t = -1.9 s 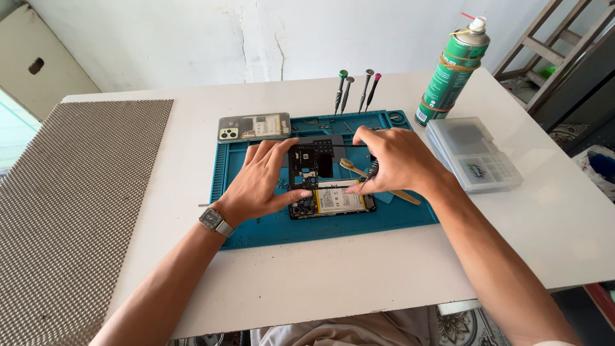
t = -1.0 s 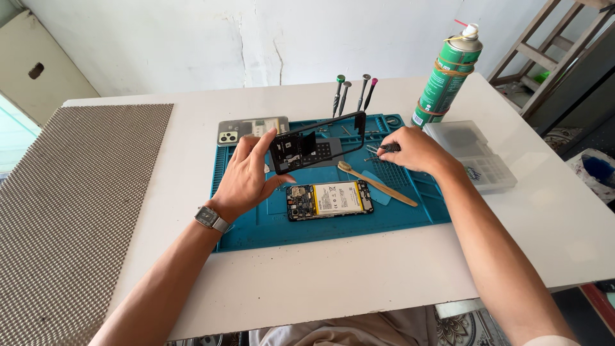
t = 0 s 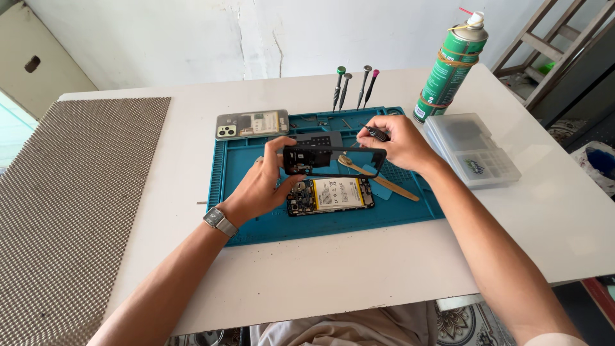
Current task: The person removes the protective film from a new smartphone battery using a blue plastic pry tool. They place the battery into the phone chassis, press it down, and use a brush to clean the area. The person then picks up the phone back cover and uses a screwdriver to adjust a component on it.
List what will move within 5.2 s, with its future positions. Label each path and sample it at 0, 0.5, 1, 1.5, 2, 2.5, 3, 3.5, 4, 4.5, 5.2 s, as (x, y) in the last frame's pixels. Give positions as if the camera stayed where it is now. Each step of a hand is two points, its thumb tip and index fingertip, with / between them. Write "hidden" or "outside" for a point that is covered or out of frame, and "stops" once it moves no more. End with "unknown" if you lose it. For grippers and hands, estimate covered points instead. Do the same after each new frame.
black phone mid-frame cover: (333, 161) (332, 181) (333, 171) (339, 167) (340, 167) (343, 170) (349, 146) (359, 141) (356, 146) stops
black precision screwdriver: (376, 133) (358, 146) (357, 138) (372, 122) (368, 126) (369, 125) (400, 107) (407, 104) (401, 108) stops
left hand: (301, 178)/(292, 141) (306, 188)/(308, 155) (302, 179)/(286, 176) (307, 177)/(294, 179) (307, 177)/(295, 178) (309, 183)/(299, 174) (312, 206)/(300, 152) (302, 237)/(305, 191) (307, 240)/(305, 191) (307, 233)/(303, 191) (315, 230)/(307, 191)
right hand: (360, 142)/(360, 140) (341, 167)/(342, 162) (345, 151)/(344, 153) (357, 130)/(353, 133) (353, 132)/(351, 137) (354, 130)/(352, 135) (378, 107)/(375, 111) (388, 103)/(385, 107) (382, 106)/(380, 111) (382, 108)/(378, 111) (379, 110)/(376, 113)

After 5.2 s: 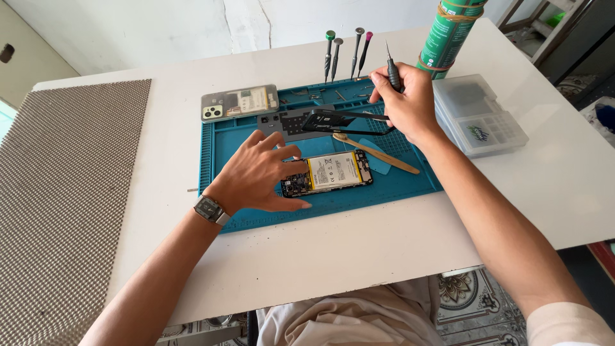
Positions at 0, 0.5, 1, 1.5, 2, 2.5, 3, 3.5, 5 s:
left hand: (309, 209)/(300, 168) (300, 200)/(296, 165) (308, 206)/(299, 170) (306, 208)/(298, 181) (305, 210)/(296, 185) (306, 212)/(302, 179) (308, 207)/(311, 161) (302, 204)/(300, 171) (310, 193)/(297, 171)

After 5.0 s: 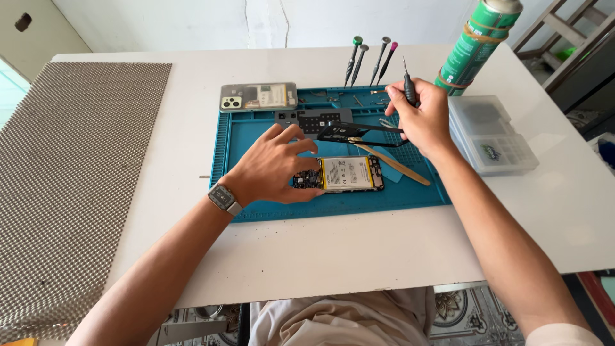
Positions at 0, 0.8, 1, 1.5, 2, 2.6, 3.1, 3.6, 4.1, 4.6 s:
black phone mid-frame cover: (361, 135) (320, 135) (323, 140) (330, 148) (333, 149) (336, 152) (333, 151) (335, 152) (335, 153) (332, 156)
black precision screwdriver: (409, 87) (374, 126) (372, 121) (363, 123) (361, 115) (358, 117) (357, 127) (357, 130) stops
left hand: (323, 192)/(311, 168) (312, 142)/(308, 110) (307, 140)/(311, 115) (315, 151)/(317, 124) (321, 157)/(320, 119) (326, 167)/(325, 123) (327, 170)/(324, 125) (330, 174)/(325, 128) (331, 178)/(326, 126) (325, 175)/(327, 124)
right hand: (389, 89)/(386, 92) (351, 122)/(347, 116) (349, 118)/(344, 115) (342, 127)/(338, 123) (344, 123)/(341, 118) (341, 124)/(341, 116) (340, 130)/(340, 124) (339, 130)/(343, 128) (340, 132)/(341, 127) (340, 138)/(339, 135)

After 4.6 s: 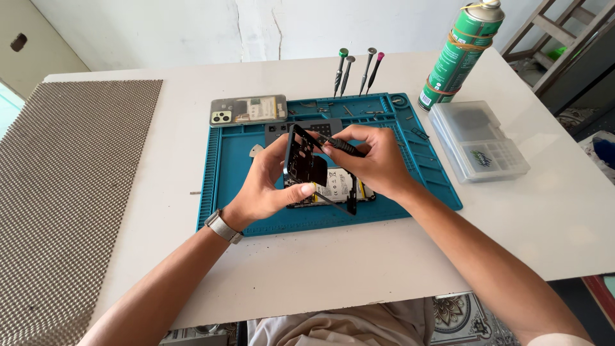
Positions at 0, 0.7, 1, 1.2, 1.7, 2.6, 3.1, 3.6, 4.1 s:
black phone mid-frame cover: (320, 170) (316, 172) (314, 171) (312, 166) (316, 169) (245, 145) (261, 135) (320, 165) (326, 162)
black precision screwdriver: (343, 146) (339, 150) (341, 147) (339, 150) (340, 155) (334, 178) (368, 144) (341, 147) (345, 147)
left hand: (312, 190)/(314, 138) (295, 168)/(312, 135) (291, 161)/(311, 138) (292, 160)/(305, 133) (298, 156)/(311, 133) (199, 118)/(241, 110) (218, 118)/(254, 113) (305, 162)/(309, 133) (309, 161)/(313, 129)
right hand: (328, 151)/(328, 148) (324, 155)/(325, 153) (325, 151)/(326, 154) (324, 159)/(328, 155) (321, 162)/(322, 153) (328, 195)/(333, 188) (358, 157)/(357, 156) (321, 154)/(320, 150) (327, 152)/(326, 141)

